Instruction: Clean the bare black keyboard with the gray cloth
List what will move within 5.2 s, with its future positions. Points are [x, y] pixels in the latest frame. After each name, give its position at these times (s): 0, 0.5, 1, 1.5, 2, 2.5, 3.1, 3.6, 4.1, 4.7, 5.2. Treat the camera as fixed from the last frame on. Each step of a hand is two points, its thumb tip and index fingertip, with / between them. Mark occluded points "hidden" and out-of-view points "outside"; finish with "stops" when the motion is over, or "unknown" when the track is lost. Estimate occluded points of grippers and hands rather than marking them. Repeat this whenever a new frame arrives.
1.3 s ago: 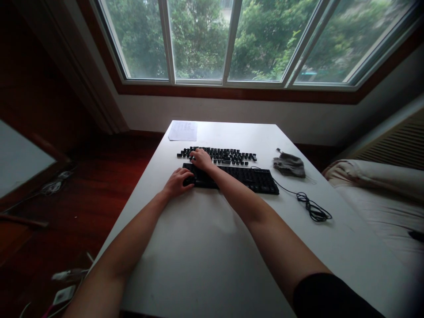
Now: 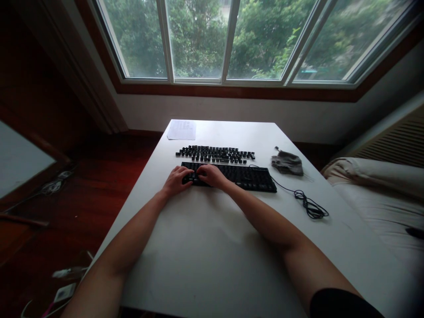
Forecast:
small black keycap: [194, 160] [194, 160] [194, 160] [194, 159] [194, 159] [195, 157] [203, 177] [202, 178] [201, 180] [203, 184] [203, 184]
left hand: [191, 182]/[194, 172] [191, 182]/[194, 173] [185, 173]/[187, 172] [187, 175]/[189, 174] [193, 184]/[199, 177] [194, 183]/[199, 178] [194, 181]/[200, 178] [194, 181]/[199, 178] [194, 180]/[199, 176] [192, 177]/[196, 175] [197, 184]/[203, 177]
right hand: [201, 177]/[198, 175] [199, 179]/[198, 177] [194, 167]/[201, 170] [191, 162]/[197, 167] [193, 160]/[193, 156] [194, 158]/[194, 157] [206, 178]/[204, 176] [204, 179]/[203, 177] [202, 175]/[206, 176] [200, 174]/[204, 181] [202, 164]/[206, 169]

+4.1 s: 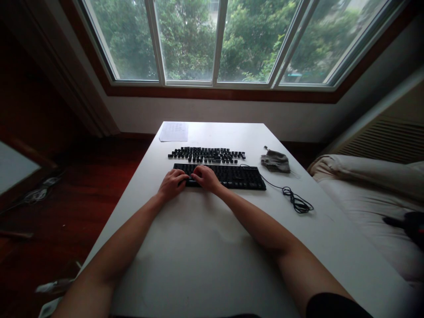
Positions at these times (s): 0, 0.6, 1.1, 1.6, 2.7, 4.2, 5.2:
small black keycap: [190, 161] [190, 161] [190, 161] [190, 160] [194, 177] [198, 183] hidden
left hand: [185, 181]/[190, 177] [183, 178]/[187, 175] [188, 185]/[193, 178] [185, 185]/[192, 178] [185, 185]/[190, 177] [206, 160]/[200, 169] [197, 186]/[202, 180]
right hand: [193, 175]/[196, 177] [190, 175]/[194, 181] [192, 165]/[196, 170] [190, 160]/[188, 158] [196, 179]/[194, 177] [213, 167]/[218, 173] [204, 164]/[205, 165]

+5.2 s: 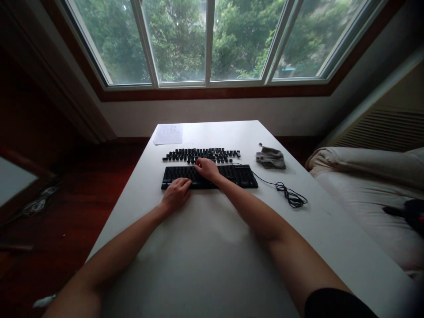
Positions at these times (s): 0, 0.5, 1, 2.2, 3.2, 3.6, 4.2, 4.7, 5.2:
small black keycap: [189, 163] [188, 162] [187, 163] [192, 181] hidden hidden hidden hidden hidden
small black keycap: hidden hidden hidden [195, 163] [195, 163] [195, 162] [192, 159] [199, 173] [199, 181]
left hand: [188, 190]/[193, 183] [187, 187]/[190, 181] [186, 188]/[189, 181] [187, 188]/[189, 179] [198, 197]/[199, 180] [195, 196]/[198, 181] [193, 194]/[197, 182] stops
right hand: [196, 166]/[197, 167] [187, 161]/[189, 159] [188, 164]/[189, 162] [195, 181]/[194, 179] [200, 168]/[200, 169] [194, 163]/[194, 160] [192, 162]/[191, 159] [202, 175]/[199, 173] [200, 182]/[199, 180]

